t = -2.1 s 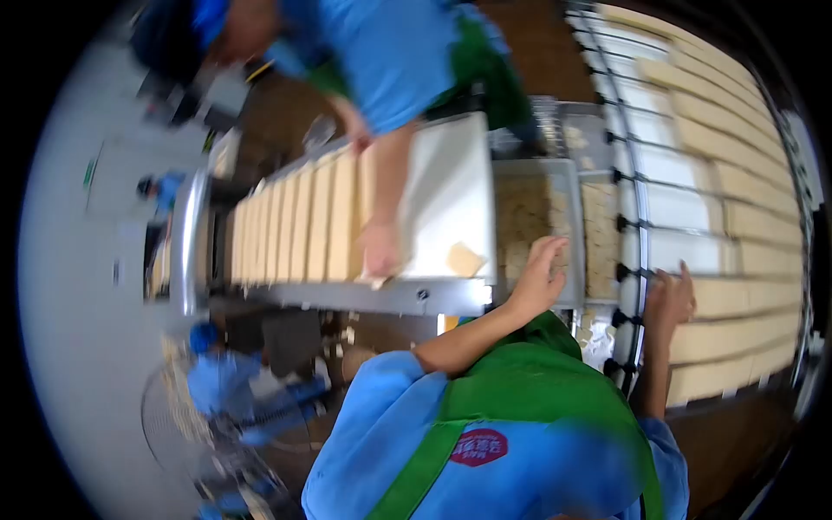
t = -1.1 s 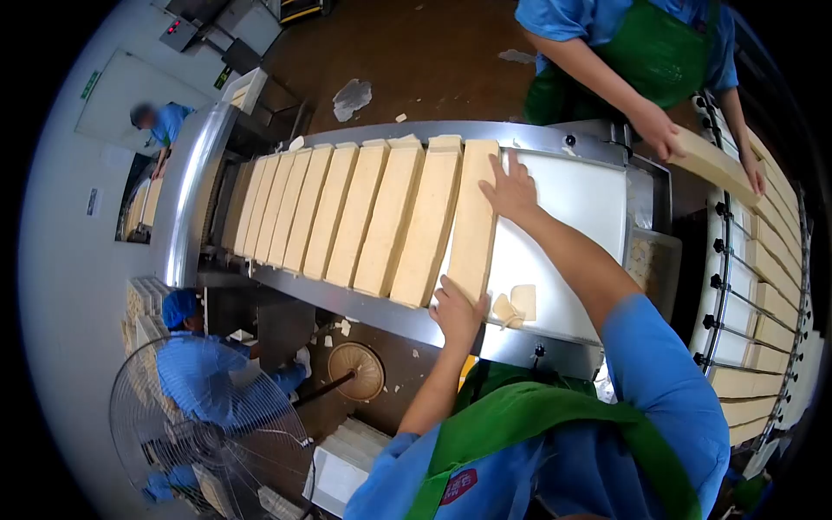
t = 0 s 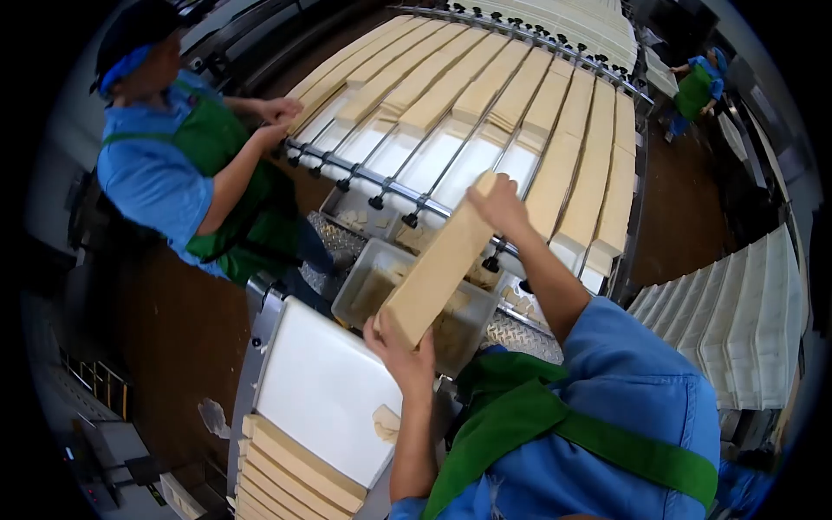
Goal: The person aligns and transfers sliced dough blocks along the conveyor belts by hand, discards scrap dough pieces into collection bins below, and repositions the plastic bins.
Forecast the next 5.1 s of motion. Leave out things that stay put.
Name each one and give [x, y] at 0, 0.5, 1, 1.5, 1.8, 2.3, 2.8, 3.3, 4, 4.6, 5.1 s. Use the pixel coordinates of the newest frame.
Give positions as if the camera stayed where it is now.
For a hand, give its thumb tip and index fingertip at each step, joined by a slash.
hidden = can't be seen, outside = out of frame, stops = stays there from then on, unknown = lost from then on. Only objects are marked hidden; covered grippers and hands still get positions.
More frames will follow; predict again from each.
long sliced dough block: [439, 260] [505, 191] [513, 177] [519, 161] stops
long sliced dough block: [296, 478] [296, 478] [296, 478] [296, 478] [296, 478] [302, 459] [302, 458] [311, 437] [409, 264] [461, 179] [478, 156]
left hand: [421, 333]/[378, 311] [494, 260]/[464, 227] [497, 230]/[478, 206] [438, 306]/[414, 289] [421, 381]/[406, 371] [355, 495]/[340, 515] [349, 482]/[329, 502] [357, 473]/[333, 484] [400, 334]/[358, 319] [443, 231]/[415, 204] [461, 212]/[436, 184]
right hand: [469, 192]/[501, 178] [514, 139]/[526, 140] [513, 154]/[512, 136] [483, 225]/[473, 216] [480, 209]/[473, 205] [369, 438]/[360, 440] [270, 452]/[251, 435] [272, 423]/[261, 390] [434, 194]/[467, 176] [481, 129]/[492, 132] [495, 120]/[500, 118]

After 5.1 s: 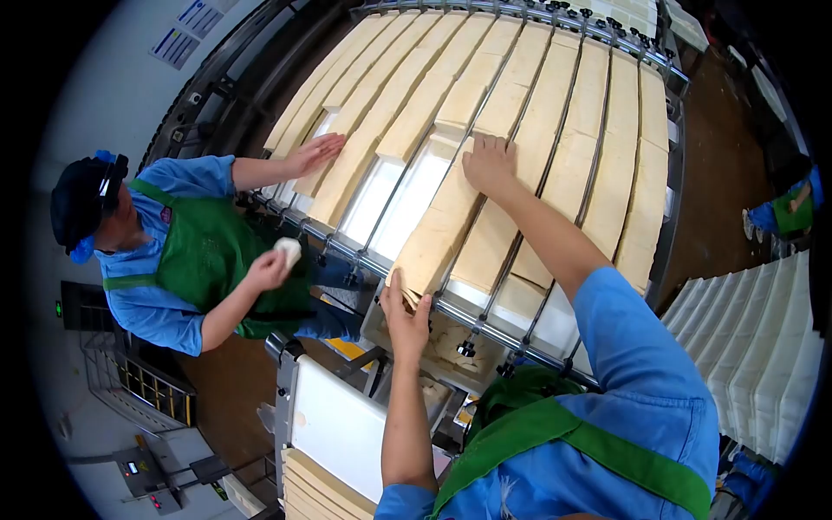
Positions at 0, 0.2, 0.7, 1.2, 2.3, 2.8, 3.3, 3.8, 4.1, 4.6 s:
long sliced dough block: [442, 224] [446, 215] [455, 199] stops
long sliced dough block: [320, 497] [320, 497] [320, 497] [320, 497] [330, 483] [332, 479] [331, 460] [345, 375] [361, 276] [397, 215]
small dough scrap: [410, 298] [415, 286] [392, 320] hidden hidden hidden hidden hidden hidden hidden
left hand: [426, 297]/[395, 270] [429, 288]/[403, 260] [406, 333]/[385, 314] [395, 442]/[384, 437] [369, 505]/[357, 516] [368, 499]/[354, 512] [370, 493]/[351, 493] [357, 437]/[323, 432] [351, 352]/[315, 341] [373, 291]/[350, 270]
right hand: [471, 153]/[481, 145] [471, 145]/[490, 121] [473, 137]/[497, 120] [432, 350]/[421, 339] [338, 517]/[338, 516] [298, 478]/[285, 462] [296, 454]/[286, 430] [336, 340]/[358, 302] [381, 204]/[413, 182] [421, 146]/[440, 141]

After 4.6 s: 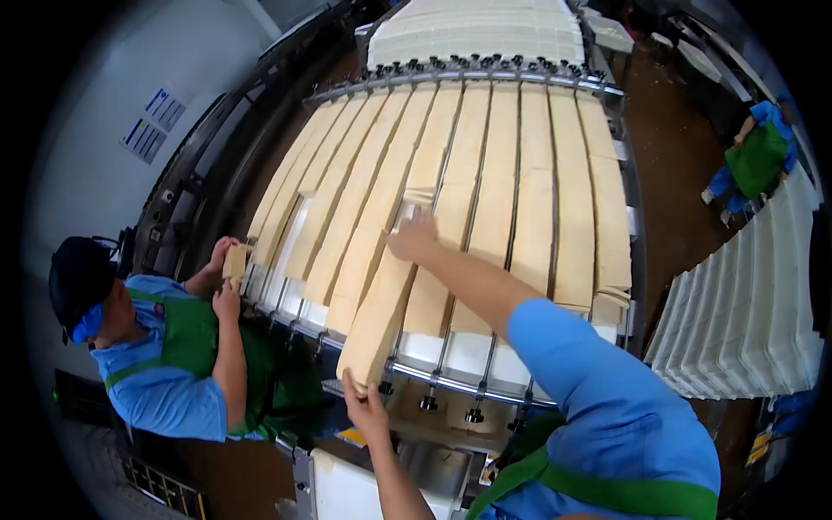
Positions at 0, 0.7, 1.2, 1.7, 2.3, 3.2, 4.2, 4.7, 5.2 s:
long sliced dough block: [380, 309] [400, 260] stops
long sliced dough block: outside outside outside outside outside outside outside outside [384, 495]
small dough scrap: hidden [366, 403] [459, 482] hidden hidden hidden hidden hidden hidden
left hand: [372, 385]/[346, 369] [375, 419]/[355, 404] [451, 481]/[439, 472] [469, 486]/[466, 480] [469, 485]/[468, 487] [465, 513]/[464, 509] outside outside outside
right hand: [389, 239]/[406, 229] [557, 39]/[574, 16] [495, 196]/[489, 172] [461, 437]/[465, 426] [454, 439]/[462, 425] [450, 417]/[451, 408] outside outside [350, 485]/[354, 453]

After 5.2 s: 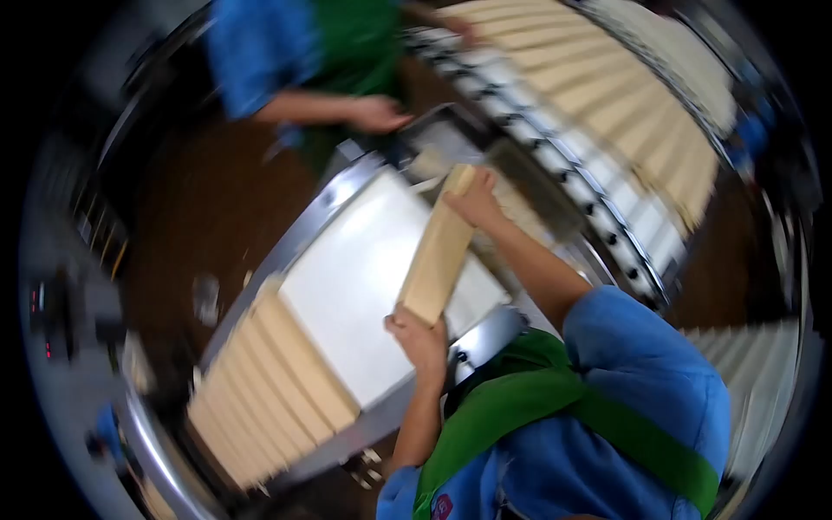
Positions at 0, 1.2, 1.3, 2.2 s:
long sliced dough block: [438, 247] [689, 244] [693, 240] [706, 236]
left hand: [436, 315]/[399, 301] [647, 301]/[666, 297] [651, 298]/[669, 294] [602, 255]/[609, 238]
right hand: [444, 195]/[476, 169] [681, 216]/[684, 217] [683, 216]/[686, 214] [664, 288]/[665, 278]

